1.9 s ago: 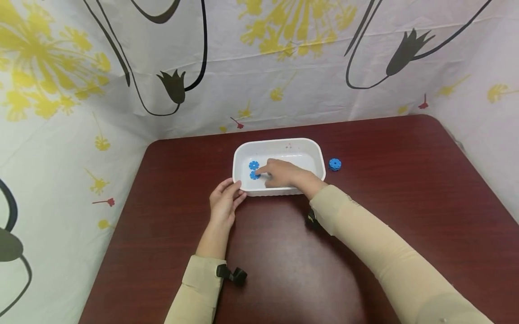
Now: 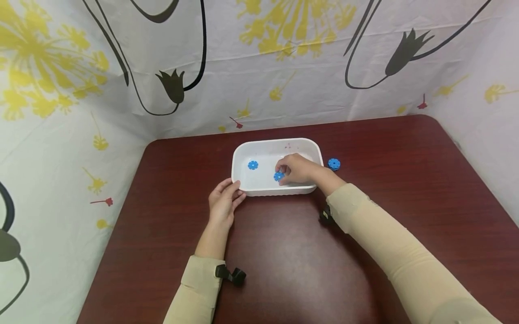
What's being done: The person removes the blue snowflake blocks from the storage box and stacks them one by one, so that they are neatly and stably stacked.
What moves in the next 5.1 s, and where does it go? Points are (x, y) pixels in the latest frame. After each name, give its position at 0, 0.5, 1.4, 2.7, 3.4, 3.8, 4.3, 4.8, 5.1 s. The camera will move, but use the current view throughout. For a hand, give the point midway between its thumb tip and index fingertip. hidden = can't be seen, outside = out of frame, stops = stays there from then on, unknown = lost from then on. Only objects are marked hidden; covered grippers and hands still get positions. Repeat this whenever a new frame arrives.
blue snowflake block: (279, 176) (281, 172) (282, 158) (321, 147) (334, 154) (336, 157) (336, 162) stops
right hand: (283, 178) (284, 173) (285, 161) (324, 149) (336, 154) (340, 159) (339, 162) stops

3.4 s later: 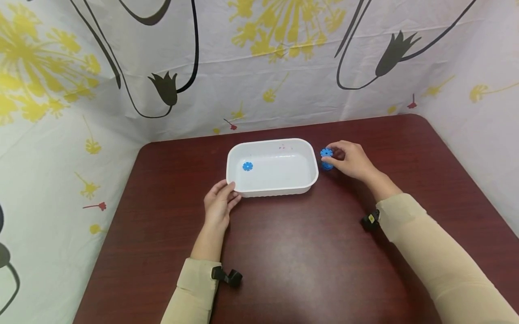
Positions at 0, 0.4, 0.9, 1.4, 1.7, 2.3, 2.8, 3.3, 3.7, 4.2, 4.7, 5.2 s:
right hand: (329, 154) (333, 159) (332, 162) (331, 162) (331, 163) (327, 148) (304, 147) (281, 152) (268, 156) (257, 160) (251, 166) (253, 173)

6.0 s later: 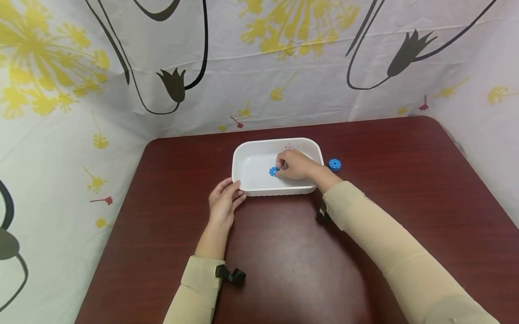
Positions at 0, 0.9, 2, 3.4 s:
blue snowflake block: (274, 171) (278, 167) (302, 148) (336, 158)
right hand: (282, 172) (282, 169) (306, 149) (340, 159)

